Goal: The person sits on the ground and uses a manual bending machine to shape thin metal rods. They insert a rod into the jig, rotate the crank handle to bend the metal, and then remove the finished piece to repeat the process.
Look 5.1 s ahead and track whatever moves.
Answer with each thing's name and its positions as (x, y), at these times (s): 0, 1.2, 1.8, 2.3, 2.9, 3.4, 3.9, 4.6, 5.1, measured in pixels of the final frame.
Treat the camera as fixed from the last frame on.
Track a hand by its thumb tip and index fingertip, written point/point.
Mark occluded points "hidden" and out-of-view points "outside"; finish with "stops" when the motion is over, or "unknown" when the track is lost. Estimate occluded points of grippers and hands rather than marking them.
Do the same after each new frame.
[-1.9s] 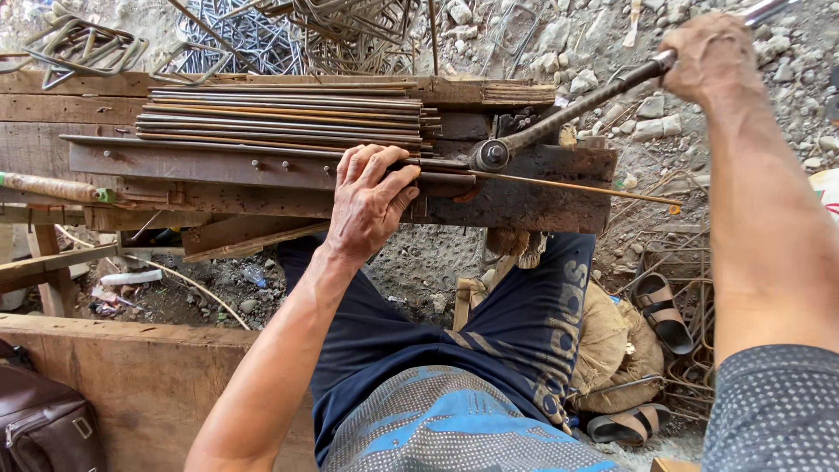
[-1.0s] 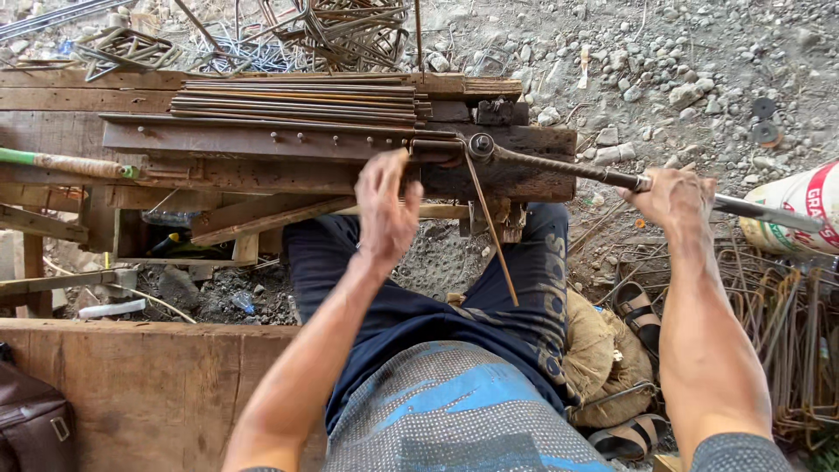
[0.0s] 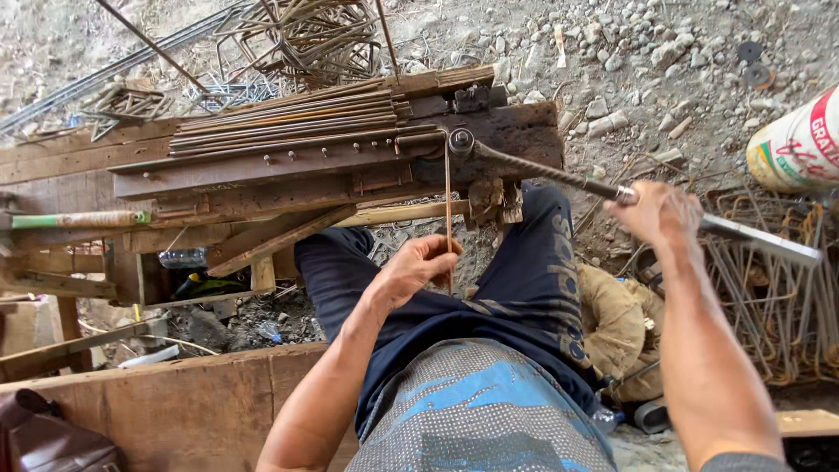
long metal bending lever handle: (620, 195) (622, 154) (562, 29) (562, 29) (562, 29) (562, 29) (562, 29) (569, 51) (608, 108)
thin rusty metal rod: (447, 177) (440, 140) (446, 133) (428, 129) (421, 131) stops
left hand: (457, 255)/(461, 255) (461, 217)/(466, 210) (492, 231)/(487, 218) (411, 166)/(407, 148) (406, 170)/(398, 151) (400, 167)/(394, 146) (401, 170)/(394, 141) (395, 173)/(388, 153) (394, 173)/(388, 156)
right hand: (602, 204)/(633, 214) (605, 169)/(627, 153) (481, 188)/(484, 184) (508, 136)/(504, 135) (485, 130)/(489, 133) (486, 127)/(481, 134) (483, 127)/(483, 133) (566, 59)/(592, 58) (591, 120)/(629, 124)

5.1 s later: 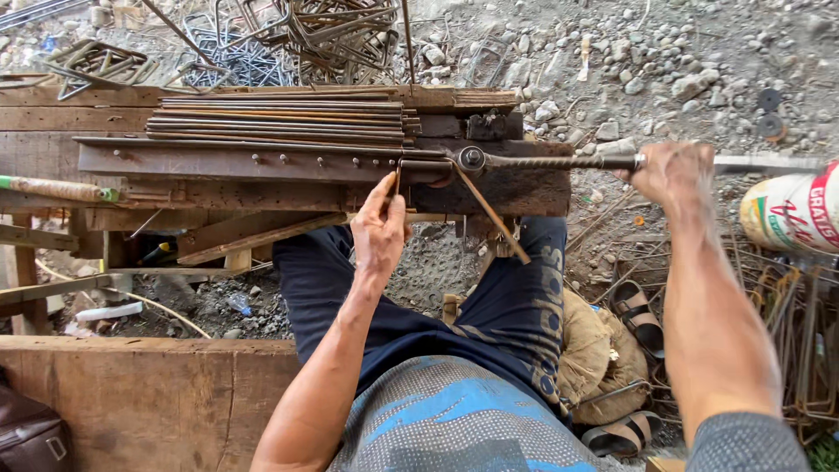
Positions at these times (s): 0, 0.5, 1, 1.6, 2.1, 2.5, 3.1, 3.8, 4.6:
long metal bending lever handle: (631, 163) (606, 285) (623, 249) (630, 235) (632, 220) (631, 230) (630, 228) (632, 220) (612, 100)
thin rusty metal rod: (430, 156) (442, 165) (443, 166) (446, 158) (448, 154) (448, 160) (448, 165) (413, 164) (413, 158)
left hand: (398, 201)/(393, 178) (424, 251)/(434, 247) (459, 263)/(461, 269) (460, 263)/(459, 275) (464, 264)/(462, 276) (446, 258)/(451, 274) (412, 182)/(413, 173) (451, 215)/(449, 186) (450, 215)/(458, 190)
right hand: (610, 169)/(648, 181) (593, 286)/(615, 302) (605, 248)/(629, 262) (608, 238)/(631, 250) (612, 223)/(636, 239) (611, 226)/(634, 244) (613, 223)/(633, 241) (618, 215)/(640, 237) (610, 106)/(627, 113)

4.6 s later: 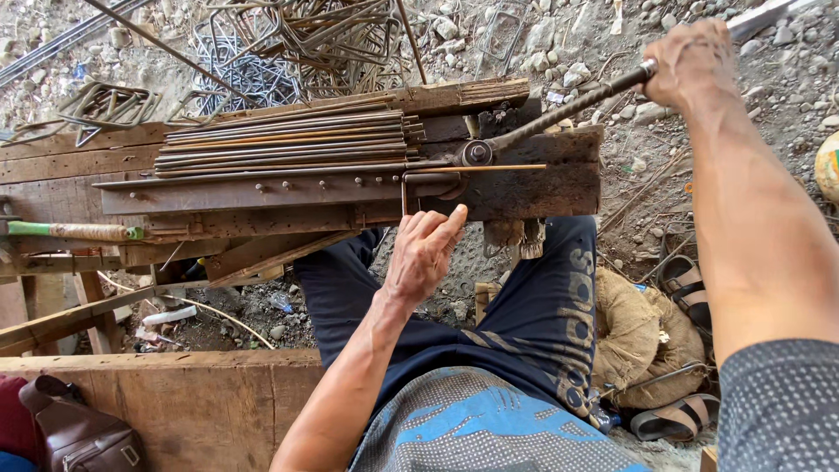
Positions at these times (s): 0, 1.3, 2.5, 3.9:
long metal bending lever handle: (644, 72) (665, 129) (662, 238) (674, 167)
thin rusty metal rod: (413, 174) (419, 183) (434, 196) (428, 197)
left hand: (459, 230)/(464, 206) (456, 231)/(452, 238) (442, 237)/(443, 221) (460, 236)/(453, 202)
right hand: (642, 76)/(663, 85) (651, 117)/(687, 135) (633, 242)/(668, 255) (659, 170)/(686, 185)

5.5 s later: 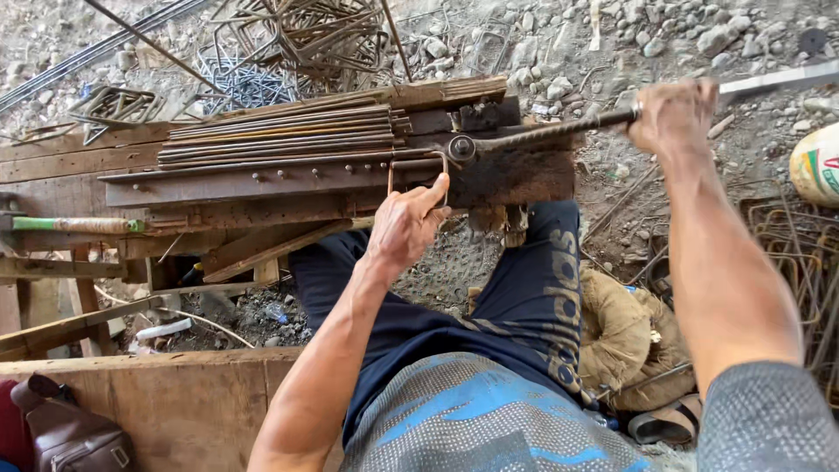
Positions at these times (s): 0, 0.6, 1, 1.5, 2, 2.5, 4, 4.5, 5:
long metal bending lever handle: (629, 114) (627, 237) (629, 228) (632, 226) (633, 220) (636, 220) (635, 217) (639, 212) (640, 157)
thin rusty metal rod: (418, 174) (418, 175) (418, 173) (418, 173) (423, 169) (436, 162) (195, 111) stops
thin gray metal rod: hidden hidden hidden hidden hidden hidden hidden (277, 131) (318, 168)
left hand: (450, 209)/(446, 173) (448, 212)/(444, 174) (449, 206)/(447, 175) (449, 204)/(446, 178) (446, 178)/(445, 171) (437, 167)/(454, 168) (253, 140)/(254, 131) (253, 141)/(256, 138) (301, 172)/(302, 165)
right hand: (608, 94)/(639, 89) (605, 235)/(643, 258) (615, 233)/(644, 251) (615, 224)/(643, 251) (617, 215)/(647, 244) (622, 213)/(644, 234) (623, 214)/(642, 232) (626, 208)/(642, 220) (621, 155)/(655, 177)

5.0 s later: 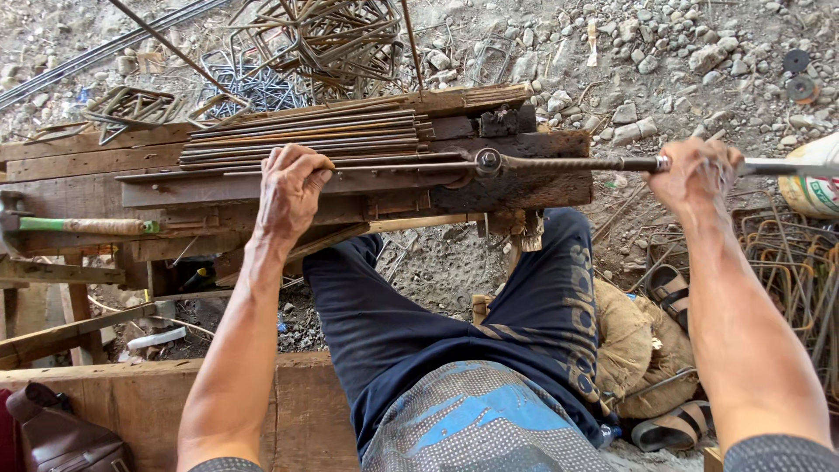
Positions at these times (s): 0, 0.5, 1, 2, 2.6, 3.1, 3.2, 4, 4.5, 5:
long metal bending lever handle: (654, 164) (638, 109) (611, 73) (614, 70) (647, 247) (651, 234) (656, 211) (623, 86) stops
thin gray metal rod: (347, 168) (361, 162) (370, 156) (368, 162) (365, 170) (364, 166) (366, 163) (475, 186) (485, 163) (504, 162)
left hand: (331, 172)/(331, 165) (342, 168)/(340, 162) (353, 164)/(352, 160) (348, 167)/(356, 156) (363, 173)/(354, 164) (360, 170)/(362, 165) (358, 172)/(360, 166) (513, 223)/(510, 207) (404, 191)/(404, 171) (420, 183)/(417, 167)
right hand: (635, 162)/(668, 183) (646, 101)/(659, 113) (612, 84)/(618, 76) (605, 94)/(630, 80) (623, 244)/(666, 269) (640, 234)/(658, 248) (650, 209)/(665, 221) (535, 225)/(533, 217) (557, 169)/(553, 163) (554, 170)/(550, 164)

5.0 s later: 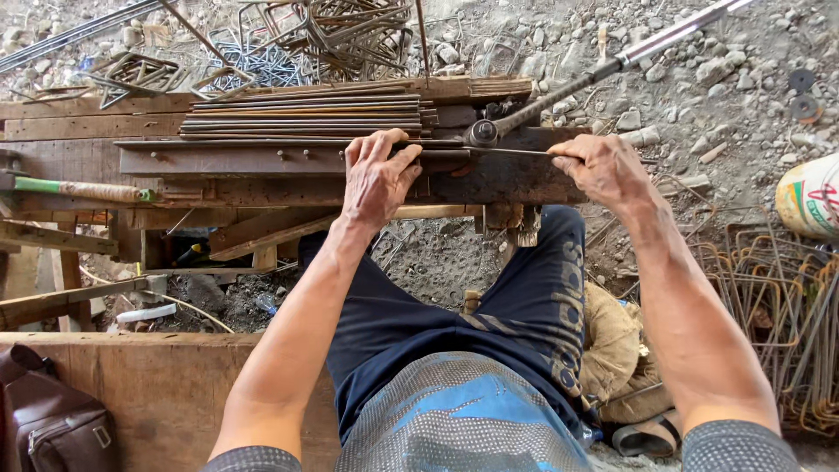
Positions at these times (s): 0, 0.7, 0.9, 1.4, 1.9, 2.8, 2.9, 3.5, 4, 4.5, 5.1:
long metal bending lever handle: (616, 64) (579, 64) (610, 54) (637, 82) (648, 227) (652, 214) (651, 211) (653, 211) (655, 214) (650, 208) (647, 185)
thin gray metal rod: (505, 151) (513, 145) (515, 144) (526, 163) (472, 209) (466, 209) (466, 209) (474, 213) (422, 221) (418, 221) (475, 159)
left hand: (420, 166)/(419, 150) (417, 171)/(419, 149) (417, 169)/(417, 149) (414, 171)/(417, 150) (408, 185)/(403, 149) (466, 285)/(475, 288) (466, 288)/(474, 290) (475, 273)/(488, 273) (434, 312)/(437, 315) (444, 305)/(445, 309) (410, 196)/(409, 178)
right hand: (553, 162)/(550, 157) (595, 82)/(578, 59) (615, 68)/(620, 62) (639, 72)/(651, 87) (626, 224)/(660, 243) (633, 218)/(659, 224) (632, 216)/(660, 222) (638, 212)/(659, 222) (635, 214)/(658, 225) (622, 217)/(651, 192) (513, 171)/(506, 171)

